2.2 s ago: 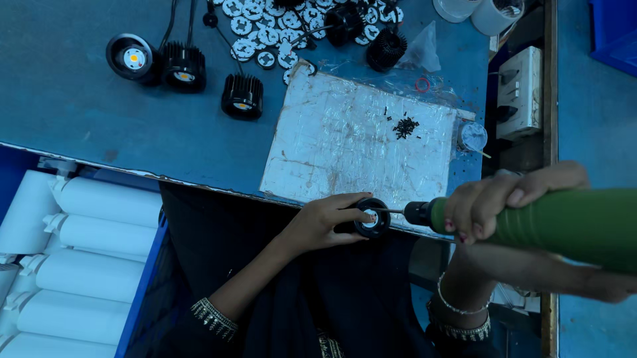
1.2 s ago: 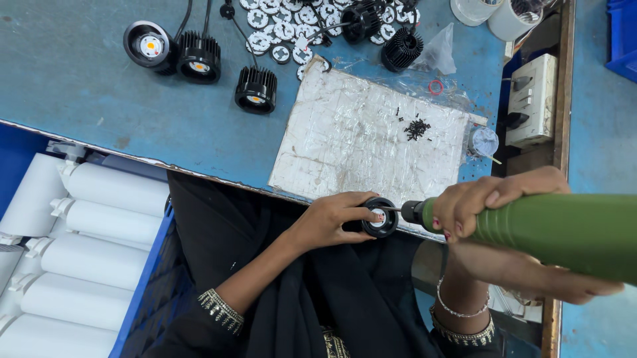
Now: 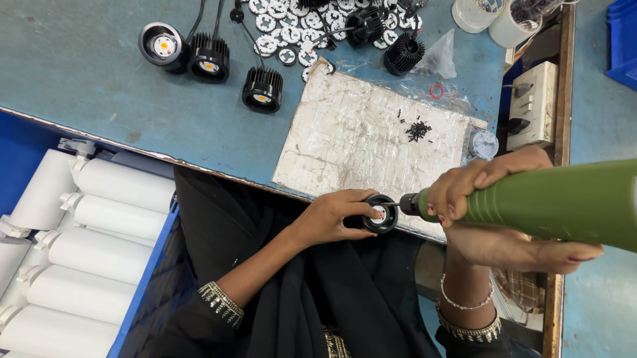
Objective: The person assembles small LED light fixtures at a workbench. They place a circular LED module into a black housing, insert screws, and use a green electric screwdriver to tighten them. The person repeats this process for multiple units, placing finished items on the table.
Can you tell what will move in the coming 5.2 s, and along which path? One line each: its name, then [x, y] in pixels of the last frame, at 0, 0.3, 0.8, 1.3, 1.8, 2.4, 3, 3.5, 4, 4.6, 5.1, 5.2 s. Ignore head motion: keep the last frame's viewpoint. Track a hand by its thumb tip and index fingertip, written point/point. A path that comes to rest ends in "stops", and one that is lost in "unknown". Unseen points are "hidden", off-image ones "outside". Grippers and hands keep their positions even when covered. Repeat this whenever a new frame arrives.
green electric screwdriver: [532, 202] [534, 206] [529, 196] [526, 190] [522, 193] [528, 194] [536, 231] [525, 224] [524, 240] stops
right hand: [597, 267]/[493, 185] [588, 274]/[504, 180] [593, 268]/[492, 176] [601, 258]/[491, 174] [568, 261]/[475, 177] [575, 262]/[481, 177] outside/[529, 200] [600, 301]/[509, 196] [591, 326]/[493, 209] [590, 327]/[490, 215] [583, 329]/[489, 214] [586, 331]/[491, 215]

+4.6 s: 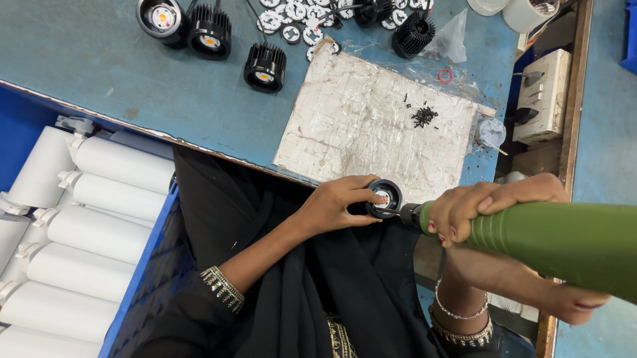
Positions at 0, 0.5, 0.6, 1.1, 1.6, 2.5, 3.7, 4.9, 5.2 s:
green electric screwdriver: [532, 237] [542, 237] [543, 239] [545, 237] [583, 234] outside outside outside outside
black LED light housing with cable: [382, 199] [382, 199] [382, 199] [382, 199] [380, 203] outside [373, 180] stops
left hand: [374, 221]/[379, 200] [375, 221]/[379, 198] [375, 220]/[378, 199] [375, 221]/[379, 200] [382, 228]/[384, 173] [444, 33]/outside [371, 205]/[376, 177] [372, 204]/[372, 174] [373, 202]/[372, 174]
right hand: [599, 327]/[498, 209] [592, 329]/[497, 208] [595, 331]/[499, 208] [599, 329]/[498, 210] outside/[606, 216] outside/[584, 272] outside/[609, 214] outside/[540, 153] outside/[543, 149]

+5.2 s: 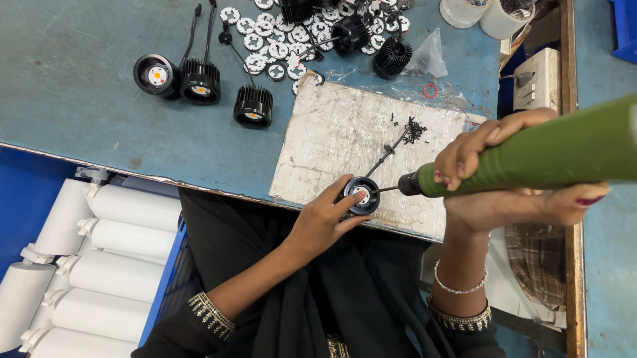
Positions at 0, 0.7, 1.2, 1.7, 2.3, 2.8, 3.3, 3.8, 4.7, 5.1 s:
green electric screwdriver: [527, 156] [537, 141] [579, 145] [583, 137] [604, 103] stops
black LED light housing with cable: [361, 196] [360, 196] [359, 198] [359, 197] [359, 199] [356, 199] [358, 201] [357, 200] [358, 210] [356, 211]
left hand: [366, 219]/[360, 193] [364, 218]/[359, 194] [363, 220]/[358, 195] [364, 219]/[357, 195] [364, 219]/[361, 194] [365, 220]/[359, 195] [363, 223]/[358, 198] [361, 223]/[360, 195] [356, 235]/[362, 203] [358, 233]/[361, 202]
right hand: [601, 210]/[499, 147] [578, 186]/[477, 139] outside/[535, 132] outside/[569, 120] [373, 198]/[376, 192] [371, 200]/[370, 184] [391, 183]/[396, 175] [390, 199]/[389, 178] [378, 217]/[377, 196] [380, 221]/[379, 199]

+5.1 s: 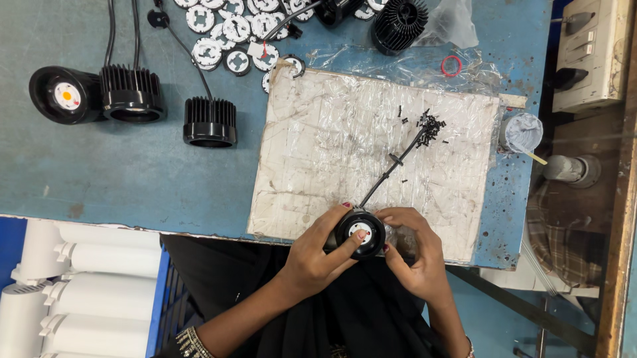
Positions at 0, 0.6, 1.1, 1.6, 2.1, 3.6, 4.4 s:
left hand: [361, 256]/[364, 232] [362, 253]/[352, 232] [363, 256]/[351, 238] [357, 255]/[366, 225] [342, 250]/[363, 229] [344, 251]/[360, 231] [347, 250]/[363, 235]
right hand: [388, 245]/[388, 221] [379, 248]/[373, 228] [375, 244]/[373, 228] [372, 246]/[371, 226] [378, 262]/[374, 209] [403, 228]/[412, 204] [402, 194]/[407, 176]

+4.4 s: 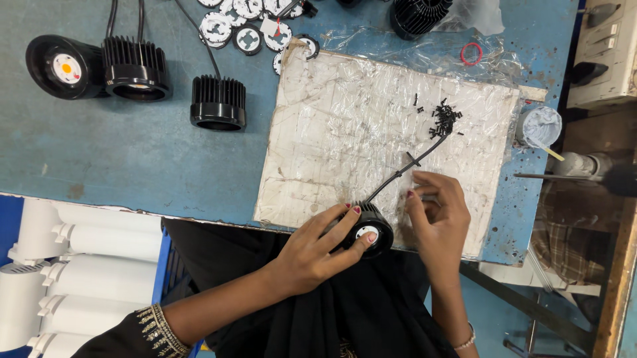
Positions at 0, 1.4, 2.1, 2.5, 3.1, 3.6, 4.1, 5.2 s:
black LED light housing with cable: [366, 232] [359, 232] [371, 249] [375, 251] [371, 250] [375, 243] [377, 242] [370, 246]
left hand: [353, 249]/[370, 236] [346, 244]/[365, 247] [351, 267]/[376, 251] [355, 264]/[381, 253] [358, 270]/[377, 251] [361, 261]/[364, 246] [361, 256]/[365, 242] [363, 266]/[368, 242]
right hand: [410, 194]/[416, 175] [373, 162]/[387, 175] [429, 272]/[445, 247] [384, 264]/[386, 234] [378, 284]/[372, 219] [366, 260]/[375, 211] [366, 264]/[373, 214] [364, 266]/[373, 213]

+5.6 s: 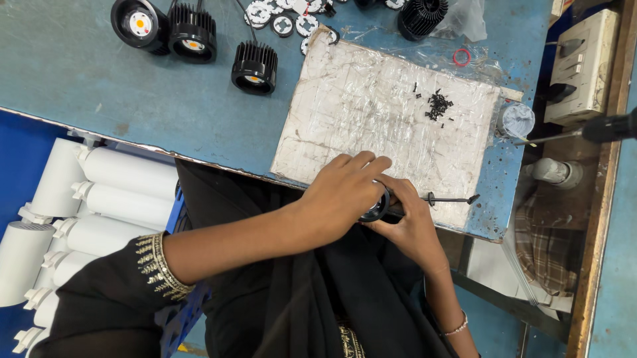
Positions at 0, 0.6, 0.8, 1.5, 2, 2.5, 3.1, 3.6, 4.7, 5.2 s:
green electric screwdriver: [617, 127] [617, 127] [617, 127] [617, 127] [617, 127] [617, 127] [617, 127] [617, 127] [629, 190] [593, 159]
black LED light housing with cable: [374, 201] [370, 206] [370, 205] [369, 205] [367, 193] [386, 215] [382, 189] [385, 191] stops
left hand: [366, 209]/[374, 193] [367, 203]/[379, 190] [362, 206]/[377, 190] [367, 236]/[376, 191] [381, 216]/[350, 168] [381, 249]/[380, 176] [387, 219]/[383, 184] [388, 220]/[386, 190] [388, 225]/[390, 197] [389, 224]/[390, 195]
right hand: [362, 222]/[378, 176] [363, 221]/[377, 181] [363, 222]/[374, 180] [364, 228]/[373, 180] [370, 217]/[387, 176] [381, 244]/[408, 193] [375, 216]/[398, 189] outside outside/[597, 146] outside/[569, 135]

